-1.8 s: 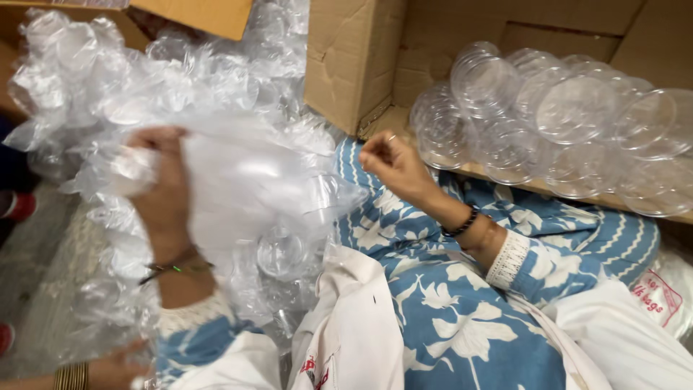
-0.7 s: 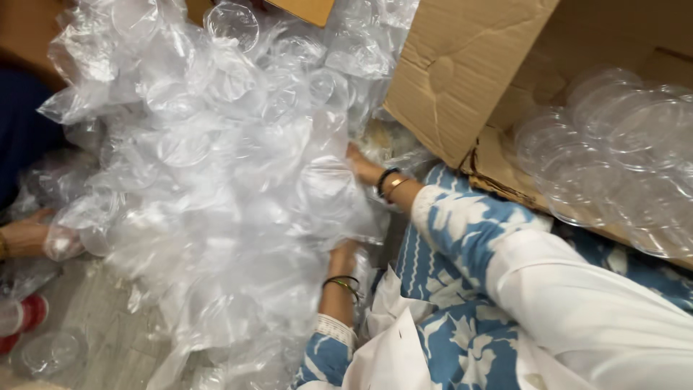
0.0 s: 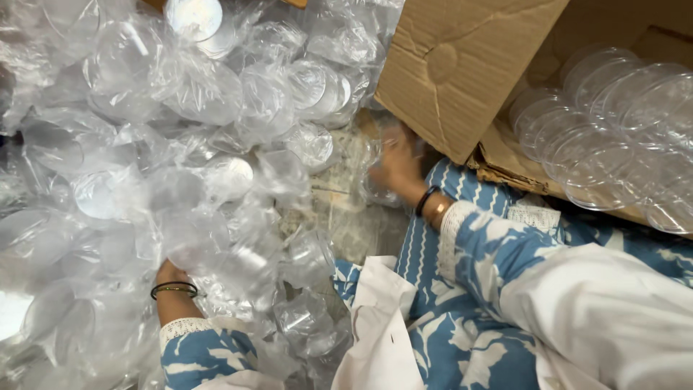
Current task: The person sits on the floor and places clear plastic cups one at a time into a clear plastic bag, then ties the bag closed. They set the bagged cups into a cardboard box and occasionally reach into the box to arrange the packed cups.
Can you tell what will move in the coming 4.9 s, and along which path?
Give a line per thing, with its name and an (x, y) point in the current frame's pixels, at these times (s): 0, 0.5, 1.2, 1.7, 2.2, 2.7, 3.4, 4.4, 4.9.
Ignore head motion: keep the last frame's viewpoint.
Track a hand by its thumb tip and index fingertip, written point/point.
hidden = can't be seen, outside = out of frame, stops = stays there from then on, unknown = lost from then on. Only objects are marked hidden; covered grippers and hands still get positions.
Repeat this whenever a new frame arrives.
pile of bagged plastic cups: (141, 195) (135, 196) (132, 194) (520, 359) stops
clear plastic bag: hidden (281, 292) (335, 245) (423, 232) (540, 283) (555, 291) (535, 287) (430, 226) (235, 178)
clear plastic cup: hidden hidden hidden hidden (570, 172) (570, 172) (570, 172) (470, 203) (256, 183)
left hand: (200, 247)/(195, 261) (362, 242)/(363, 229) (303, 168)/(309, 161) (409, 174)/(423, 149) (571, 248)/(560, 236) (594, 241)/(571, 236) (551, 236)/(551, 238) (431, 187)/(434, 180) (189, 142)/(199, 154)
right hand: (366, 167)/(380, 140) (365, 130)/(389, 111) (254, 174)/(255, 154) (458, 214)/(452, 183) (617, 255)/(602, 242) (634, 261)/(624, 251) (615, 252)/(603, 256) (546, 195)/(541, 195) (554, 228)/(551, 219)

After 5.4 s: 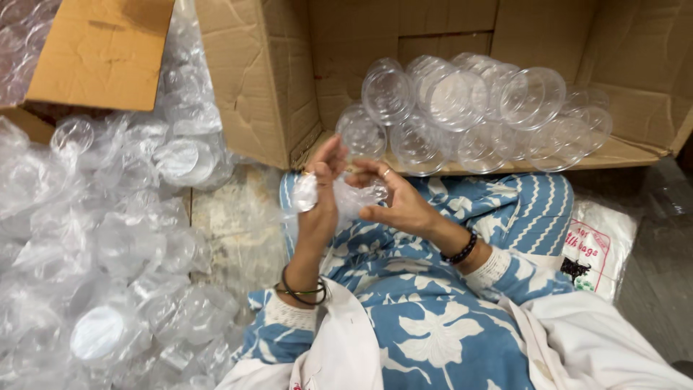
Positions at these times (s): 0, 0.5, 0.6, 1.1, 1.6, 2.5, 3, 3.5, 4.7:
clear plastic bag: (341, 206) (380, 209) (372, 210) (380, 220) (392, 227) (391, 204) (380, 225) (190, 251) hidden
clear plastic cup: (419, 146) (419, 146) (419, 146) (419, 146) (419, 146) (400, 188) (390, 209) (222, 243) hidden
left hand: (317, 172)/(330, 151) (382, 180)/(378, 169) (379, 181)/(378, 177) (385, 185)/(382, 192) (387, 183)/(389, 200) (387, 137)/(387, 134) (358, 184)/(361, 184) (114, 220)/(120, 223) (394, 174)/(392, 169)
right hand: (366, 208)/(366, 175) (414, 175)/(419, 164) (434, 179)/(445, 151) (414, 188)/(407, 188) (424, 184)/(420, 189) (440, 156)/(443, 162) (424, 174)/(420, 176) (408, 203)/(407, 203) (427, 164)/(424, 159)

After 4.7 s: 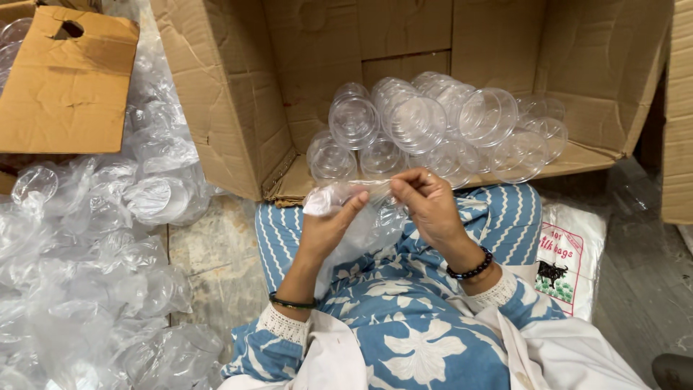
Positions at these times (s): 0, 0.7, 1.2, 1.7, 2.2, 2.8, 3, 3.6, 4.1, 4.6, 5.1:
clear plastic bag: (363, 222) (310, 225) (305, 233) (309, 239) (384, 255) (368, 190) (334, 218) (320, 268) (320, 204) (221, 320) (152, 348)
clear plastic cup: (488, 117) (488, 117) (488, 117) (488, 117) (488, 117) (419, 201) (385, 220) (358, 244) (348, 204) (255, 328) (179, 356)
clear plastic cup: hidden hidden hidden hidden hidden hidden hidden (423, 128) (423, 128) (423, 127) (371, 167)
left hand: (365, 197)/(364, 192) (373, 201)/(369, 208) (371, 200)/(370, 212) (368, 201)/(370, 222) (360, 225)/(372, 227) (389, 187)/(393, 192) (351, 199)/(358, 201) (346, 223)/(351, 224) (374, 240)/(374, 241) (124, 284)/(130, 281) (84, 334)/(79, 336)
right hand: (397, 184)/(394, 179) (397, 205)/(392, 206) (396, 211)/(394, 212) (400, 207)/(397, 212) (462, 227)/(458, 209) (454, 193)/(446, 200) (421, 210)/(408, 205) (385, 248)/(377, 213) (381, 211)/(353, 202) (387, 166)/(407, 117) (357, 198)/(361, 150)

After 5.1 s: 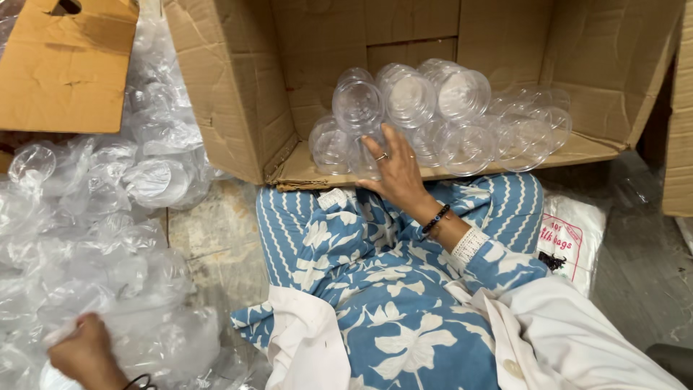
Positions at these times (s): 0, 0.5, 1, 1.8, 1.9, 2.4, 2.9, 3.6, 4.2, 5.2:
clear plastic bag: hidden (329, 215) (354, 217) (372, 234) (373, 235) (378, 233) (371, 250) (317, 240) (103, 298) hidden
clear plastic cup: (374, 154) (375, 156) (375, 156) (375, 156) (375, 156) (375, 156) (375, 156) (347, 215) (130, 305) hidden
clear plastic cup: hidden hidden hidden hidden hidden (469, 148) (469, 148) (469, 148) (459, 146) (385, 154)
left hand: (83, 314)/(79, 316) (292, 168)/(310, 150) (349, 180)/(348, 175) (365, 192)/(364, 194) (367, 195)/(369, 194) (368, 192)/(366, 214) (319, 218)/(327, 218) (340, 208)/(345, 199) (53, 293)/(69, 296) (313, 170)/(319, 150)
right hand: (359, 185)/(364, 136) (340, 226)/(333, 194) (380, 176)/(377, 169) (393, 194)/(386, 192) (396, 196)/(389, 190) (401, 193)/(394, 194) (426, 205)/(421, 190) (376, 184)/(373, 183) (441, 174)/(449, 123) (361, 217)/(370, 211)

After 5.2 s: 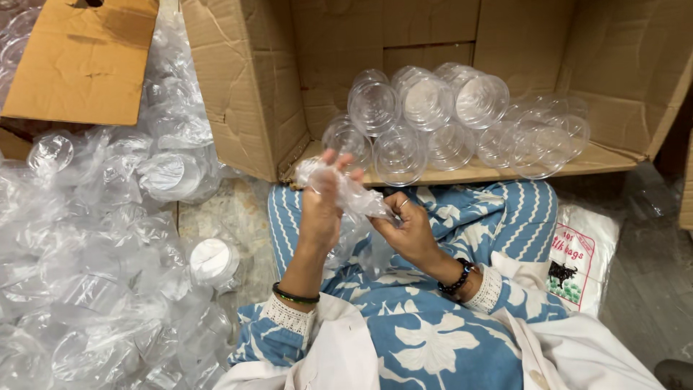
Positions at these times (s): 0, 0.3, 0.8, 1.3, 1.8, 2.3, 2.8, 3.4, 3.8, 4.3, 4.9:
clear plastic bag: (352, 211) (361, 224) (370, 241) (368, 239) (368, 242) (368, 244) (367, 245) (365, 245) (372, 246) (379, 246) (379, 195)
left hand: (327, 169)/(333, 150) (340, 172)/(357, 171) (358, 181)/(363, 173) (382, 200)/(377, 190) (386, 204)/(382, 199) (383, 200)/(386, 196) (381, 199)/(380, 209) (377, 202)/(374, 214) (392, 211)/(393, 207) (385, 210)/(394, 213) (365, 153)/(368, 155)
right hand: (372, 218)/(381, 212) (369, 247)/(376, 206) (394, 213)/(385, 195) (409, 192)/(403, 190) (409, 194)/(402, 193) (411, 197)/(405, 194) (410, 204)/(403, 205) (406, 209)/(403, 207) (416, 198)/(413, 196) (422, 191)/(420, 204) (420, 146)/(422, 148)

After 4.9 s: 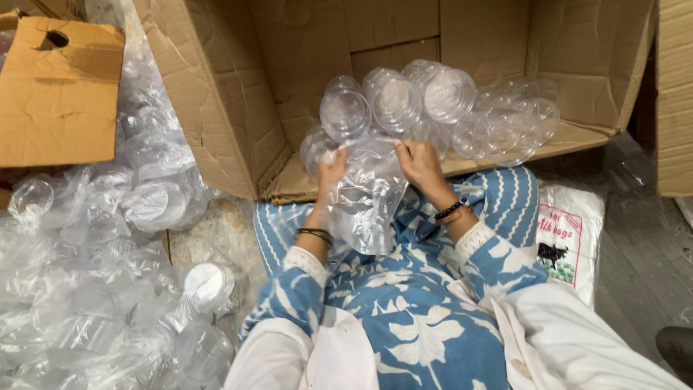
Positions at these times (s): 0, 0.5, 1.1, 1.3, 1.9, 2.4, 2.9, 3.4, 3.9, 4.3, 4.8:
clear plastic bag: (366, 197) (311, 228) (168, 283) hidden hidden hidden hidden hidden hidden hidden hidden
clear plastic bag: hidden hidden hidden hidden (322, 242) (343, 203) (364, 226) (385, 222) (386, 228) (386, 233) (390, 236)
clear plastic cup: (371, 163) (337, 204) (198, 280) hidden hidden hidden hidden hidden hidden hidden hidden
left hand: (348, 158)/(351, 159) (322, 198)/(335, 196) (96, 291)/(72, 286) (71, 307)/(44, 311) (285, 180)/(314, 170) (336, 174)/(343, 163) (337, 178)/(351, 165) (376, 202)/(379, 200) (377, 200)/(377, 202) (373, 205)/(373, 206) (375, 202)/(375, 215)
right hand: (400, 144)/(401, 146) (379, 186)/(377, 184) (444, 158)/(464, 111) (480, 158)/(512, 101) (341, 203)/(343, 149) (365, 217)/(361, 204) (374, 204)/(365, 203) (395, 180)/(388, 182) (396, 195)/(392, 191) (404, 193)/(399, 186) (398, 197)/(396, 198)

